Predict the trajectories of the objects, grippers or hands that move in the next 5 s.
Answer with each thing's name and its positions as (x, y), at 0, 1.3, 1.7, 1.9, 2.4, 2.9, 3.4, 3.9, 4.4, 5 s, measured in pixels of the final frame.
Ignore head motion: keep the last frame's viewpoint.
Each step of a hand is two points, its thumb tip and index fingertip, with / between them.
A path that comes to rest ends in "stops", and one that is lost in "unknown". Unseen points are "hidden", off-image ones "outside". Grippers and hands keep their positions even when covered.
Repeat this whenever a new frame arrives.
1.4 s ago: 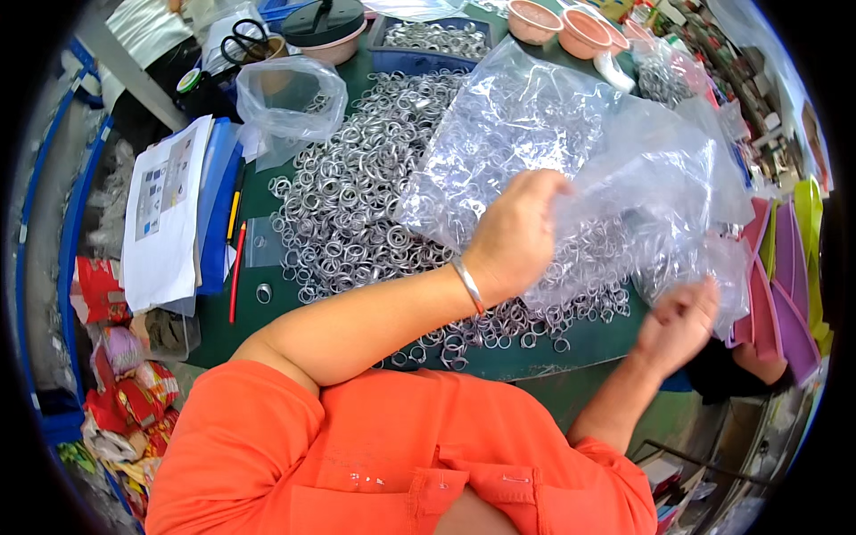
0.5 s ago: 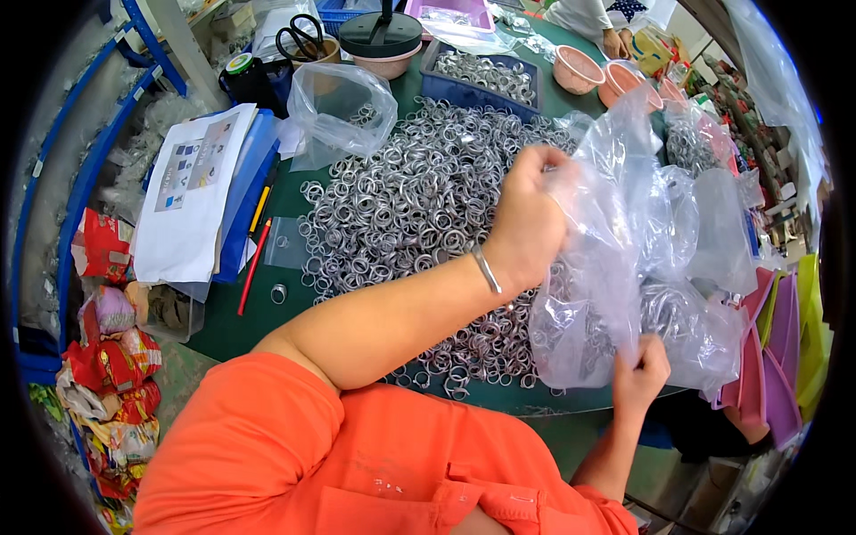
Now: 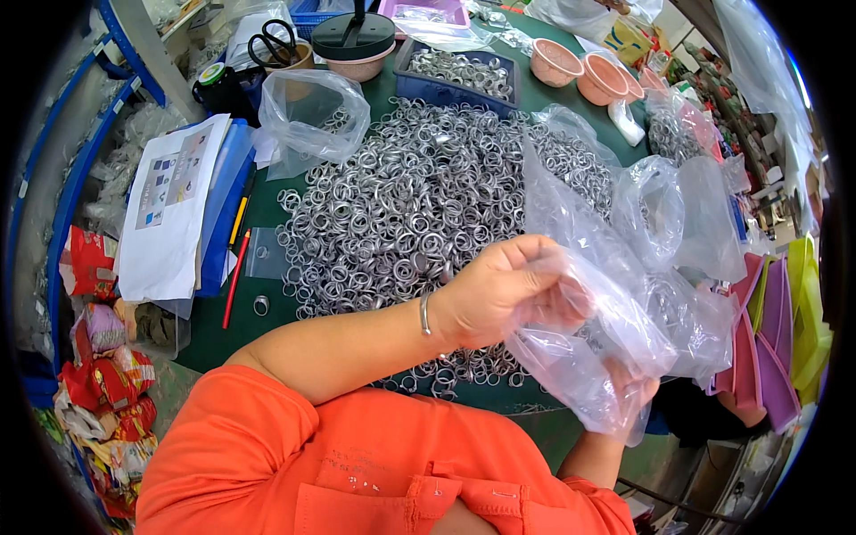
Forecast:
large clear plastic bag: (588, 305) (634, 170) (599, 128) stops
left hand: (554, 269)/(578, 261) (567, 120)/(557, 141) (549, 125)/(499, 62) (533, 156)/(521, 87) (512, 205)/(513, 161) (513, 209)/(509, 175) (559, 135)/(570, 102) unknown
right hand: (670, 355)/(646, 328) (612, 241)/(619, 222) (600, 194)/(601, 190) (568, 175)/(582, 156) (644, 197)/(593, 168) unknown

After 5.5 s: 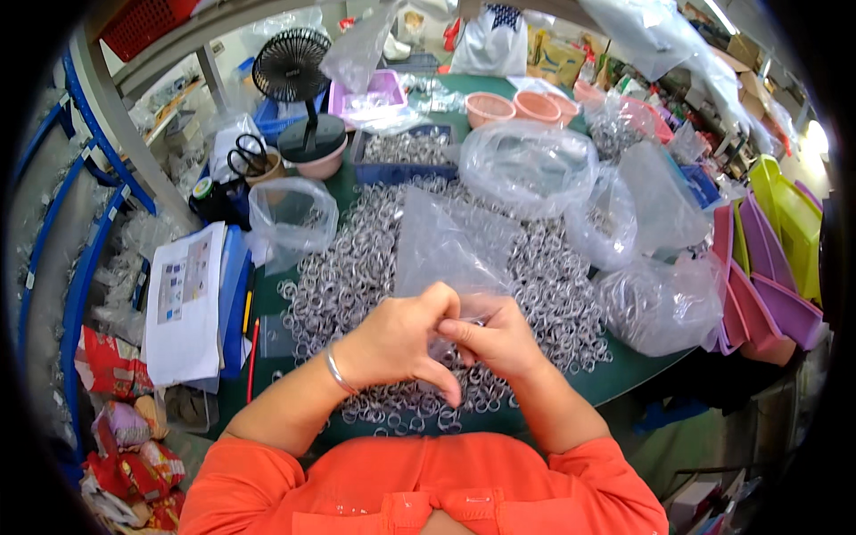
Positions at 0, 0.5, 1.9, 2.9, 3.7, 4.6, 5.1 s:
smaller clear plastic bag: (455, 247) (431, 269) (450, 274) (390, 177) (375, 189) (370, 200) (370, 200)
left hand: (462, 388)/(449, 318) (487, 391)/(473, 331) (390, 274)/(379, 226) (359, 166)/(337, 145) (360, 191)/(349, 155) (398, 290)/(387, 280) (384, 319)/(387, 315)
right hand: (442, 327)/(434, 321) (494, 314)/(499, 331) (560, 266)/(563, 242) (412, 210)/(406, 197) (426, 250)/(420, 242) (409, 220)/(414, 212) (439, 313)/(435, 307)

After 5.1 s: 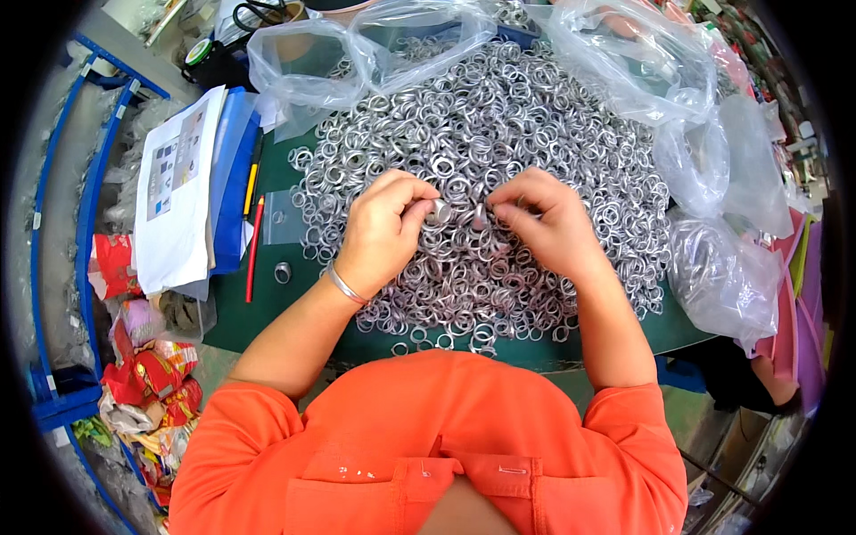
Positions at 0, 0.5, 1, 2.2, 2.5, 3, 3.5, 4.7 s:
silver signet ring: (439, 211) (349, 209) (220, 258) (286, 283) (288, 286) (288, 286) stops
silver signet ring: (481, 217) (528, 216) hidden hidden hidden hidden (275, 273) (275, 273)
small bunch of silver rings: hidden hidden hidden hidden hidden hidden (328, 329) (355, 335)
left hand: (427, 204)/(432, 199) (355, 214)/(350, 188) (223, 245)/(226, 234) (279, 280)/(279, 270) (285, 285)/(287, 268) (298, 278)/(289, 267) (329, 329)/(321, 324) (346, 329)/(348, 326)
right hand: (503, 207)/(499, 199) (522, 227)/(506, 211) (489, 262)/(473, 280) (427, 248)/(420, 238) (422, 256)/(417, 250) (418, 270)/(401, 261) (355, 320)/(347, 317) (406, 339)/(394, 328)

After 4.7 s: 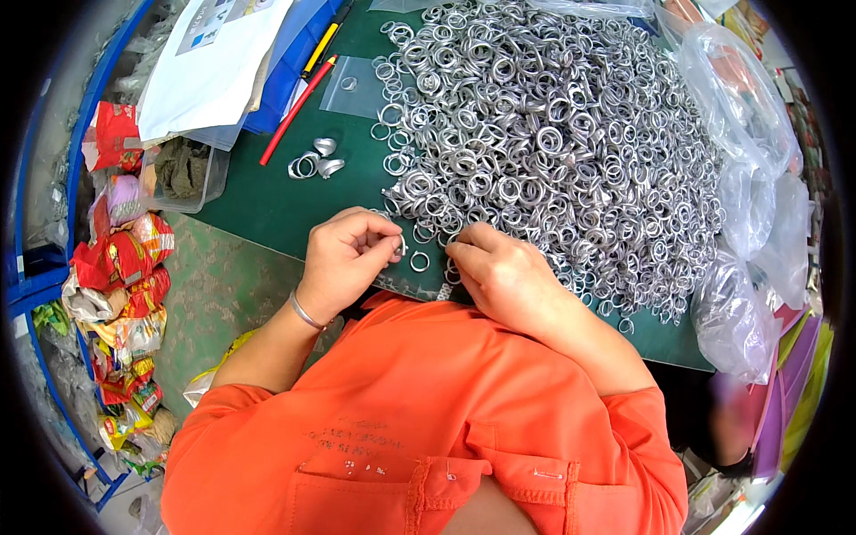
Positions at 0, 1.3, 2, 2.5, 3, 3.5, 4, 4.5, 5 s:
small bunch of silver rings: (400, 246) (475, 203) hidden hidden (547, 105) (523, 103) (519, 117) (543, 150) (557, 149)
few silver rings: hidden hidden hidden (600, 164) (650, 172) (629, 158) (607, 145) (595, 154) (620, 183)
left hand: (390, 238)/(396, 234) (483, 204)/(495, 193) (533, 142)/(540, 131) (537, 141)/(543, 132) (544, 112)/(545, 95) (539, 107)/(536, 99) (539, 120)/(544, 106) (566, 166)/(563, 159) (564, 144)/(564, 151)
right hand: (466, 266)/(457, 249) (566, 205)/(565, 191) (583, 154)/(582, 130) (608, 165)/(601, 154) (681, 168)/(667, 156) (586, 140)/(587, 134) (608, 145)/(607, 146) (603, 156)/(599, 153) (626, 171)/(629, 178)

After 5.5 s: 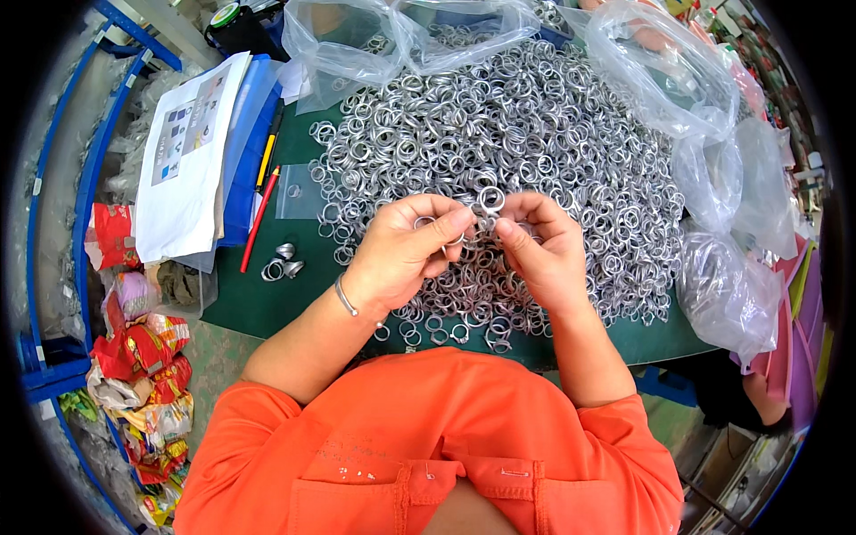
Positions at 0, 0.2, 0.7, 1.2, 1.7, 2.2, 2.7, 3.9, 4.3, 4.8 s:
small bunch of silver rings: (455, 221) (449, 223) (457, 239) (457, 243) (444, 214) hidden hidden hidden hidden hidden
few silver rings: (498, 225) (493, 237) (511, 240) (503, 245) (519, 259) (666, 214) hidden hidden hidden hidden
left hand: (460, 210)/(466, 218) (466, 218)/(470, 215) (474, 232)/(486, 228) (468, 237)/(475, 225) (436, 208)/(458, 187) (482, 233)/(491, 213) (432, 231)/(440, 217) (468, 259)/(481, 250) (454, 257)/(464, 249) (468, 246)/(482, 228)
right hand: (498, 224)/(502, 214) (484, 246)/(488, 230) (524, 236)/(514, 243) (501, 253)/(511, 257) (552, 190)/(504, 218) (676, 177)/(667, 182) (683, 165)/(681, 158) (620, 209)/(609, 204) (696, 89)/(700, 73) (617, 179)/(621, 175)

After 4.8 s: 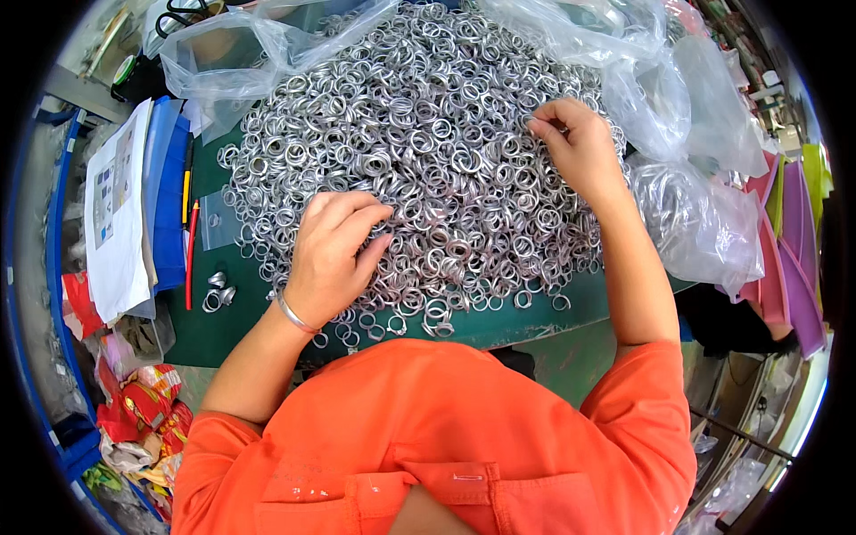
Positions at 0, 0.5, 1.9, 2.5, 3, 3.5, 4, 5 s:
small bunch of silver rings: hidden hidden hidden (401, 257) (414, 250) (428, 243) (426, 276) (411, 293)
left hand: (378, 235)/(384, 214) (427, 154)/(432, 143) (429, 231)/(440, 225) (418, 265)/(427, 242) (478, 279)/(473, 276) (422, 242)/(425, 233) (450, 277)/(454, 268) (416, 285)/(431, 274)
right hand: (535, 126)/(539, 120) (508, 150)/(496, 143) (520, 234)/(518, 230) (522, 260)/(516, 256) (508, 267)/(509, 266) (496, 265)/(504, 269) (481, 284)/(485, 282) (476, 310)/(476, 303)

